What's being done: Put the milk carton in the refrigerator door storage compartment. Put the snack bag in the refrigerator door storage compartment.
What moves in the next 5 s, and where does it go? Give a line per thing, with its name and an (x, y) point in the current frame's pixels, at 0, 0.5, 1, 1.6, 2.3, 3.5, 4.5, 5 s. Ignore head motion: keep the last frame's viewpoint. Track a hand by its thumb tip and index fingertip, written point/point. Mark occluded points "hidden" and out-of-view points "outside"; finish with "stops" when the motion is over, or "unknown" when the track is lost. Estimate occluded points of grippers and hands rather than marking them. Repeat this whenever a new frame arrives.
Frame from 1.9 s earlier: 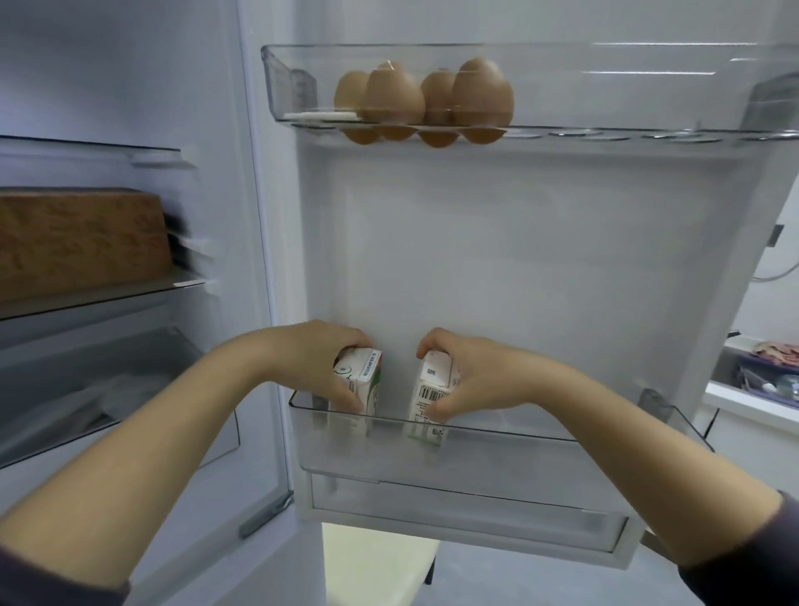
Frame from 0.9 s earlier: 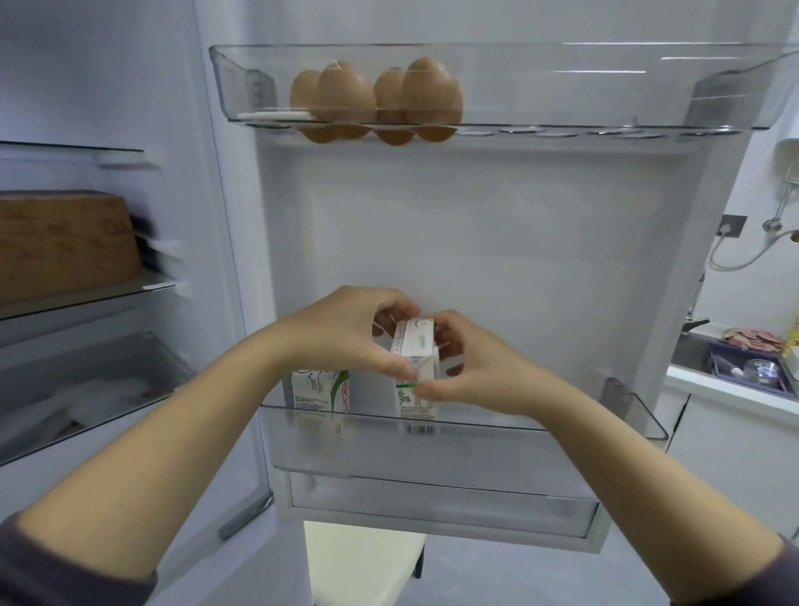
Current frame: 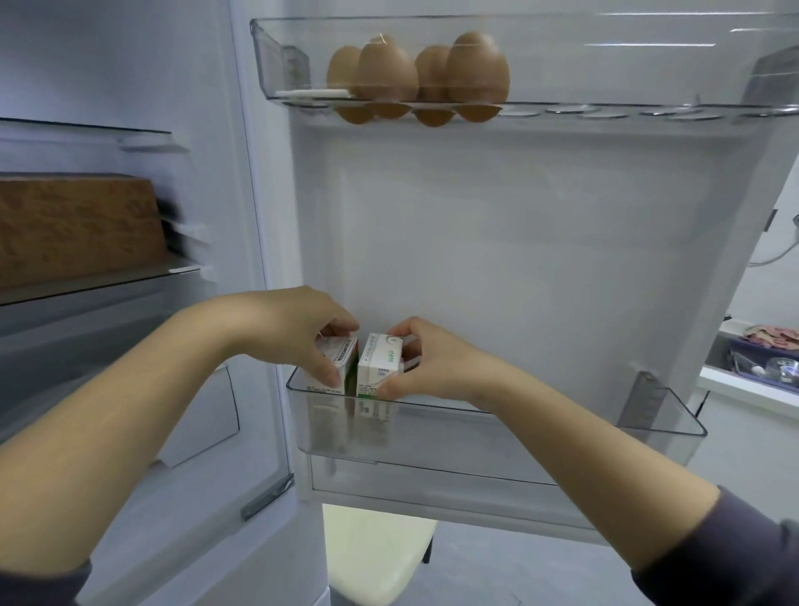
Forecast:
left hand: (342, 382)/(362, 325) (344, 379)/(361, 329) (390, 367)/(393, 305) outside/(739, 432) unknown
right hand: (376, 391)/(382, 341) (364, 390)/(372, 351) (414, 368)/(425, 320) outside unknown

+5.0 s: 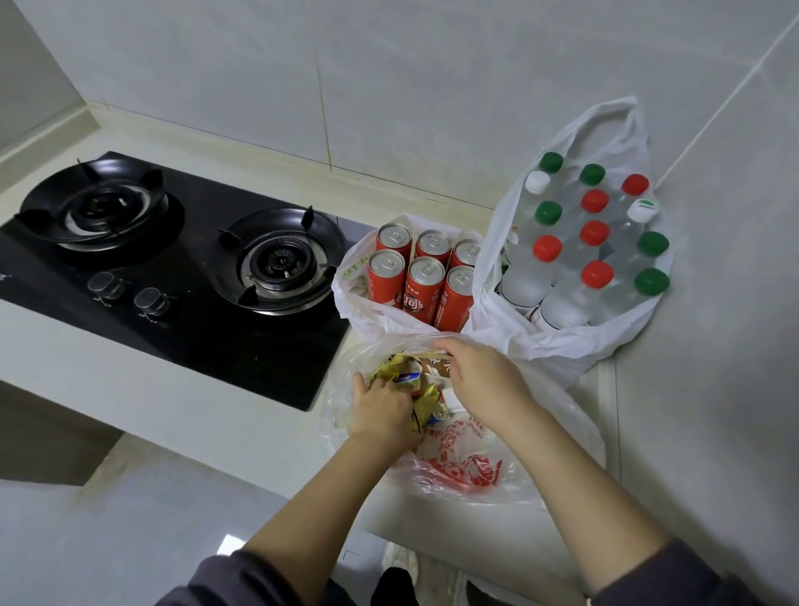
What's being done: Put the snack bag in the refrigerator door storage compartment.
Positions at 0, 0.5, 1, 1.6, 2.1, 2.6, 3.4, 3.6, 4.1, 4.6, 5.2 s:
cream and brown snack pouch: (439, 375) (441, 355) (275, 347) outside hidden hidden hidden hidden hidden hidden hidden
gold foil snack packet: (395, 374) (395, 348) (185, 427) hidden hidden hidden hidden hidden hidden hidden hidden
left hand: (416, 418)/(400, 409) (404, 376)/(382, 350) (223, 440)/(192, 428) outside unknown
right hand: (458, 356)/(430, 333) (450, 314)/(443, 320) (262, 291)/(271, 310) outside unknown

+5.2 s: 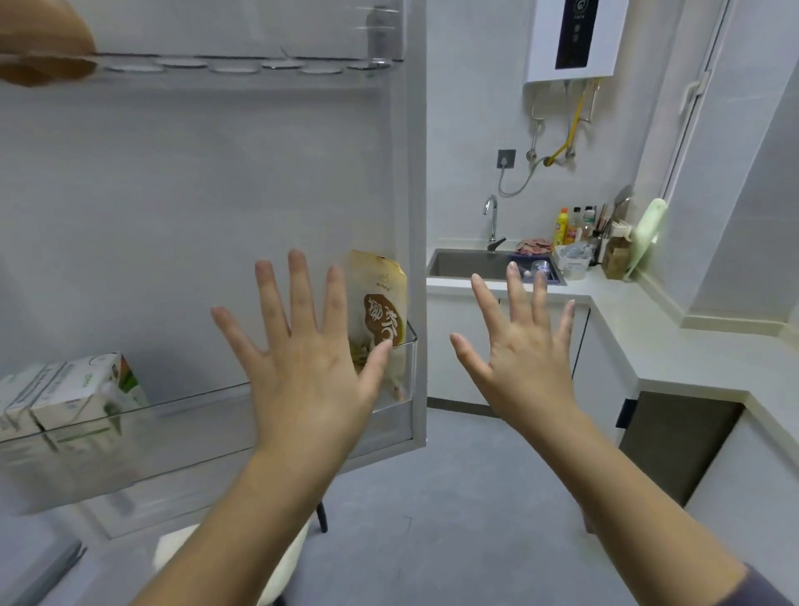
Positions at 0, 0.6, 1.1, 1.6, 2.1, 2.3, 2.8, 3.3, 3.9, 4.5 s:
left hand: (392, 331)/(328, 255) (752, 441)/(694, 344) outside outside unknown
right hand: (457, 331)/(478, 274) outside outside unknown

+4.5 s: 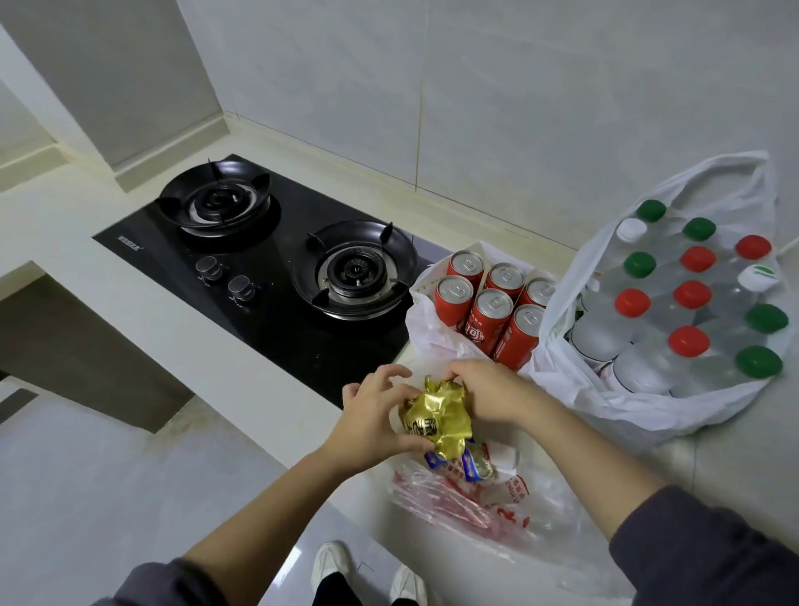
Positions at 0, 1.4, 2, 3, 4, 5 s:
gold foil snack packet: (434, 421) (109, 474) hidden hidden hidden hidden
gold foil snack packet: (454, 394) (230, 382) outside hidden hidden hidden
left hand: (439, 448)/(427, 400) (103, 474)/(111, 479) unknown
right hand: (459, 402)/(446, 391) (208, 422)/(205, 367) outside unknown

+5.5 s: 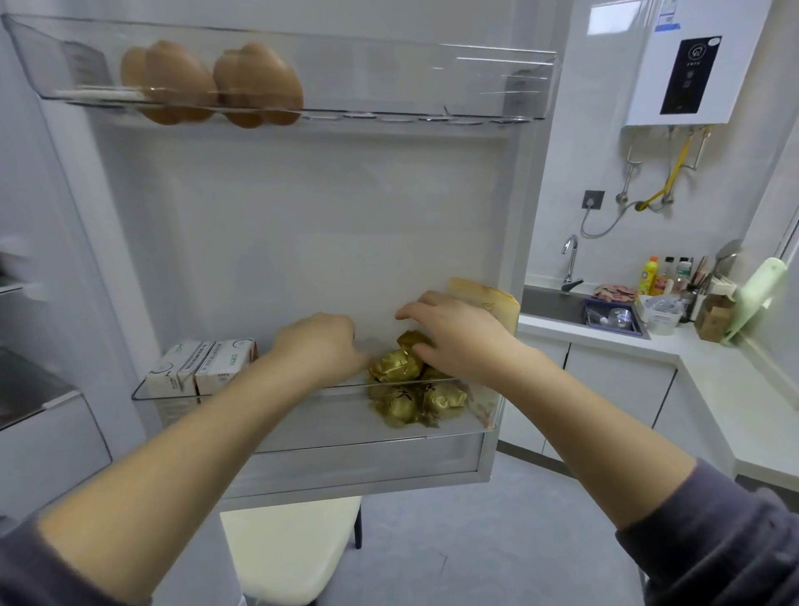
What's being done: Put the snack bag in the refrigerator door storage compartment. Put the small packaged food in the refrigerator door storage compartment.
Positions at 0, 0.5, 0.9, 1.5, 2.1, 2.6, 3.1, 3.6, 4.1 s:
left hand: (378, 350)/(344, 339) (424, 371)/(392, 293) (630, 513)/(599, 414) outside outside unknown
right hand: (416, 336)/(395, 308) (444, 348)/(451, 280) (710, 512)/(730, 430) outside unknown

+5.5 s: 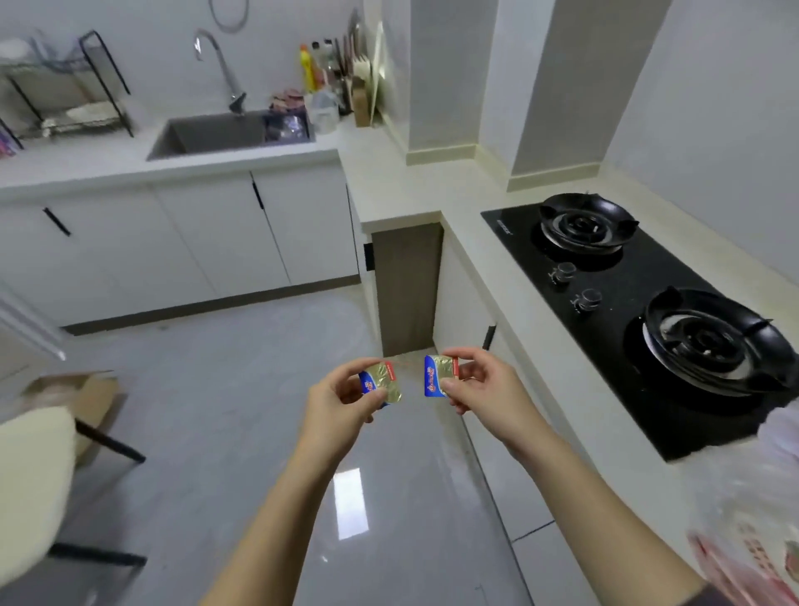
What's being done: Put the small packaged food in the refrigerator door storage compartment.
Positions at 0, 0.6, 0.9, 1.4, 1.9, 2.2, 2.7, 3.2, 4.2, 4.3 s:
small blue and gold butter pack: (380, 382) outside outside hidden outside outside outside outside outside hidden
small blue and gold butter pack: (441, 375) (23, 353) outside outside outside outside outside outside outside outside
left hand: (385, 392)/(386, 365) (3, 404)/outside outside outside outside outside outside outside outside outside
right hand: (442, 379)/(439, 355) (73, 351)/(58, 325) outside outside outside outside outside outside outside outside

